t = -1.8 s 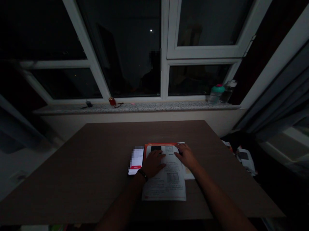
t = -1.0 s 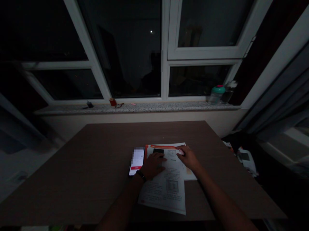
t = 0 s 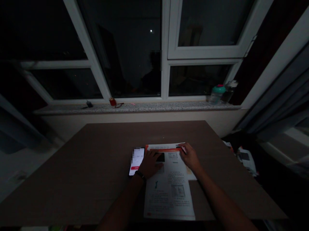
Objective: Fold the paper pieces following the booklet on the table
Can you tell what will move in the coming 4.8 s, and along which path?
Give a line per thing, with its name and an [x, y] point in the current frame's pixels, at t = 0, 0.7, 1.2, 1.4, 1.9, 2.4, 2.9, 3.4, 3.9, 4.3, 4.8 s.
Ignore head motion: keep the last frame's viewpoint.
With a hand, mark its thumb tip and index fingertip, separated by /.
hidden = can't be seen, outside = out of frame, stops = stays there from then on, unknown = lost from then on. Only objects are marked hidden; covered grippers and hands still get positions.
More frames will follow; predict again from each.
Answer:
printed paper sheet with orange edge stripe: [168, 178] [170, 175] [170, 175] [171, 174] [172, 173] [173, 171] [174, 170] [176, 167] [176, 166] [176, 160] [178, 158]
left hand: [163, 164]/[163, 154] [164, 166]/[161, 153] [165, 166]/[168, 161] [167, 172]/[169, 161] [167, 172]/[169, 160] [166, 167]/[168, 157] [165, 163]/[165, 153] [168, 166]/[167, 154] [163, 166]/[170, 158] [165, 167]/[168, 157] [165, 167]/[171, 162]
right hand: [182, 150]/[179, 146] [182, 151]/[179, 147] [183, 151]/[179, 148] [182, 151]/[178, 148] [178, 154]/[173, 153] [175, 156]/[170, 155] [175, 157]/[169, 155] [174, 156]/[170, 153] [175, 158]/[170, 155] [172, 159]/[167, 152] [173, 156]/[170, 155]

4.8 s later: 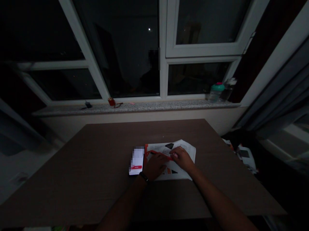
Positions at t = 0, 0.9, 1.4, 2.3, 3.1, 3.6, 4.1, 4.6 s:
left hand: [165, 166]/[171, 161] [162, 164]/[168, 159] [163, 168]/[167, 159] [163, 167]/[168, 161] [161, 170]/[165, 161] [162, 167]/[165, 159] [161, 167]/[164, 161] [157, 165]/[161, 156]

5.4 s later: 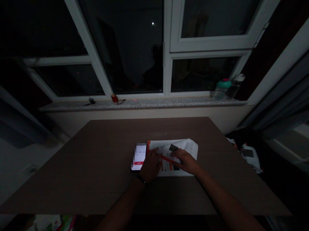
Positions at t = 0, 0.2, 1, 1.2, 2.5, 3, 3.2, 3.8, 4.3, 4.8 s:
left hand: [160, 161]/[164, 155] [160, 162]/[163, 154] [160, 162]/[163, 155] [160, 162]/[163, 155] [160, 161]/[160, 153] [159, 161]/[159, 152] stops

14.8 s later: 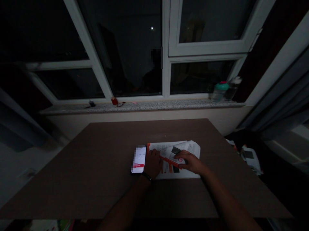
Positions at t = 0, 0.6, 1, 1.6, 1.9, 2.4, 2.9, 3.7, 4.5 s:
left hand: [161, 158]/[161, 156] [166, 161]/[164, 154] [167, 162]/[165, 153] [162, 160]/[158, 151] [164, 160]/[160, 152] [166, 164]/[161, 152] [165, 163]/[162, 152] [167, 160]/[163, 155] [171, 162]/[164, 154]
right hand: [179, 167]/[174, 159] [178, 167]/[174, 159] [179, 166]/[174, 159] [178, 163]/[174, 159] [175, 161]/[171, 160] [168, 152]/[163, 149] [171, 160]/[165, 153] [168, 160]/[163, 154] [176, 165]/[169, 159]

